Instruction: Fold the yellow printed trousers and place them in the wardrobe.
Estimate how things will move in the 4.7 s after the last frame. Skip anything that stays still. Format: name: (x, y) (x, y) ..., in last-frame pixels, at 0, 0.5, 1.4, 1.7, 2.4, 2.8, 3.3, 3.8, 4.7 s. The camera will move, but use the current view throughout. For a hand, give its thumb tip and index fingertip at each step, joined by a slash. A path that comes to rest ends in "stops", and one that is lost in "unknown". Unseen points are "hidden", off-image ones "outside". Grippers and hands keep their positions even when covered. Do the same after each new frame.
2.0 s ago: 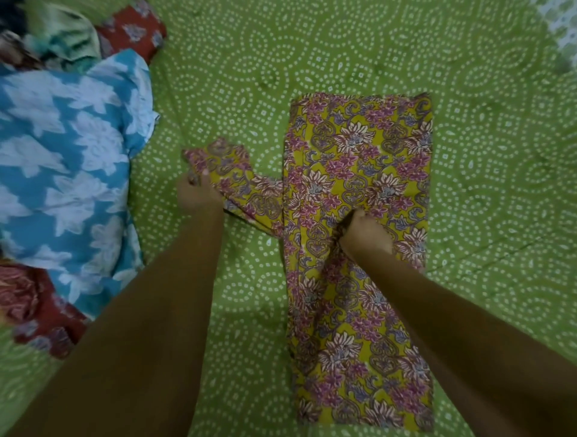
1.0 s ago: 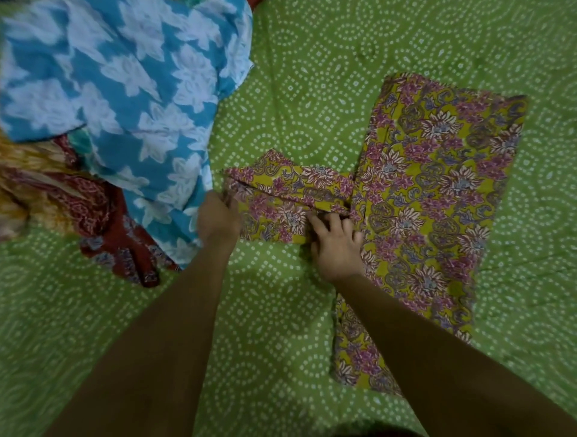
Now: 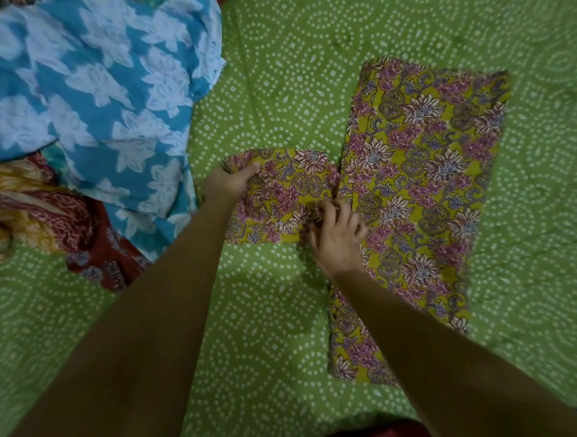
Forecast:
yellow printed trousers: (401, 219) (400, 218) (398, 217) (401, 217) (424, 227) (410, 222) (409, 209) (408, 219) (423, 175)
left hand: (258, 161)/(243, 176) (281, 194)/(225, 154) (236, 210)/(194, 218) (240, 206)/(200, 207) (438, 255)/(419, 234) (384, 246)/(359, 204) (382, 233)/(380, 200) (327, 290)/(374, 289) (380, 238)/(359, 228)
right hand: (312, 225)/(323, 203) (297, 230)/(296, 204) (289, 246)/(285, 226) (344, 224)/(352, 222) (489, 237)/(436, 232) (422, 257)/(451, 252) (396, 247)/(415, 222) (480, 331)/(442, 306) (457, 253)/(450, 262)

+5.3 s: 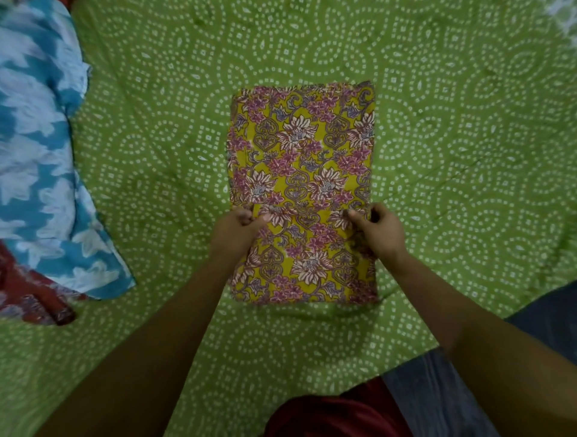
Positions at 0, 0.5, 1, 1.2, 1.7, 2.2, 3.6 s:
yellow printed trousers: (302, 194) (301, 193) (300, 190) (300, 190) (302, 184) (302, 159) (298, 190)
left hand: (268, 213)/(255, 225) (263, 209)/(251, 202) (247, 195)/(241, 197) (250, 214)/(272, 202) (262, 219)/(275, 203) (267, 198)/(261, 196) (280, 193)/(251, 167)
right hand: (349, 211)/(357, 217) (348, 208)/(356, 206) (350, 205)/(357, 197) (369, 227)/(348, 202) (363, 218)/(331, 205) (349, 186)/(352, 195) (328, 179)/(352, 151)

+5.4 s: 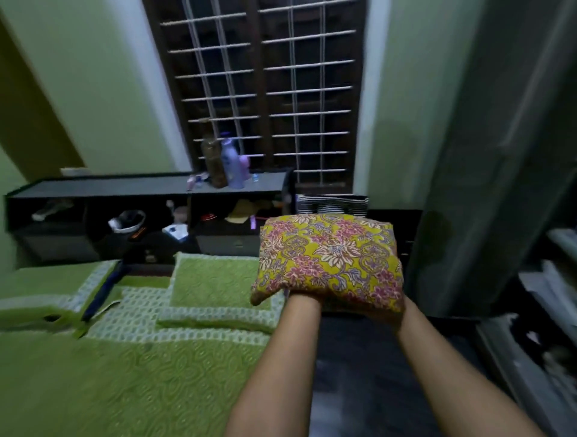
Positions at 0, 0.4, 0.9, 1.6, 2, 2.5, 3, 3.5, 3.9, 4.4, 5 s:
yellow printed trousers: hidden (418, 234) (513, 229) outside outside outside outside outside outside outside hidden

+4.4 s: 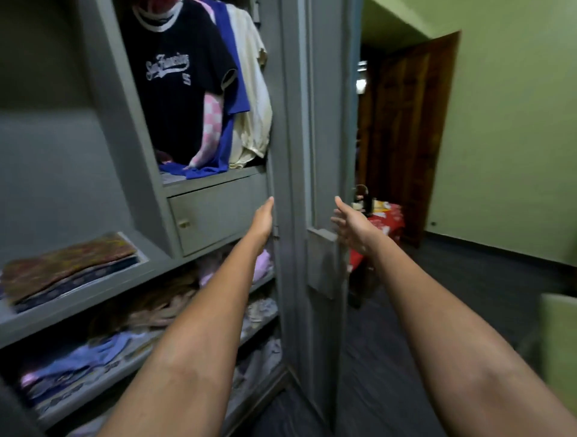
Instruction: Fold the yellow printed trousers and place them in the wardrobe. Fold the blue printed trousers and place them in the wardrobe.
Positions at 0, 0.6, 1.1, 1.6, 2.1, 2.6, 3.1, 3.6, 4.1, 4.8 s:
left hand: (277, 200)/(278, 205) (455, 192)/(449, 200) (483, 159)/(478, 163) (496, 141)/(489, 146) (525, 134)/(523, 136) outside outside outside outside outside
right hand: (340, 198)/(333, 209) outside outside (574, 153)/outside outside outside outside outside outside outside

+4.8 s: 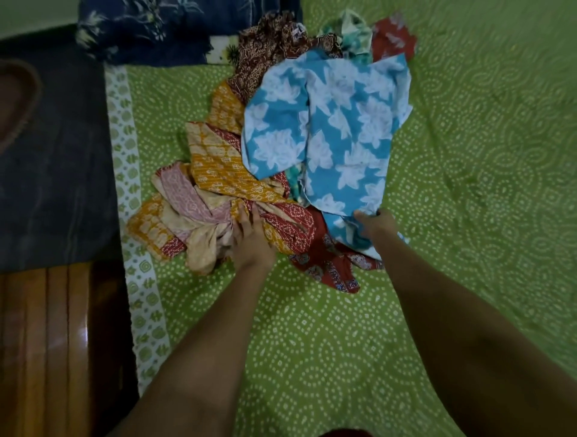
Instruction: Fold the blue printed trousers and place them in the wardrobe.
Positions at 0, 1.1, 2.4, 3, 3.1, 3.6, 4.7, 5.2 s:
blue printed trousers: (334, 140) hidden (398, 360) (423, 323) (391, 317) (323, 257) (300, 245) (334, 221)

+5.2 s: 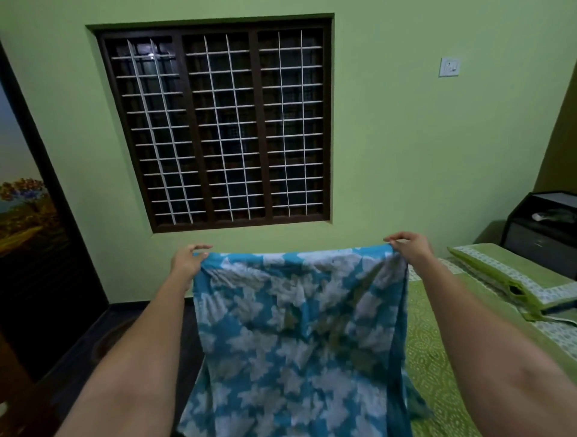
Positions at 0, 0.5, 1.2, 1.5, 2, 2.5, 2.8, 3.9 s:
blue printed trousers: (302, 342) (300, 343) (306, 299) (312, 267) (346, 275) (313, 261) (310, 288) outside
left hand: (206, 252)/(209, 250) (222, 284)/(219, 280) (195, 206)/(197, 209) (224, 149)/(233, 155) (323, 171)/(329, 160) (294, 162)/(289, 167) (297, 195)/(293, 196) (505, 270)/(507, 269)
right hand: (391, 243)/(387, 242) (387, 282)/(389, 275) (409, 194)/(404, 200) (390, 142)/(384, 145) (311, 166)/(316, 169) (329, 214)/(331, 207) (390, 224)/(401, 229) outside

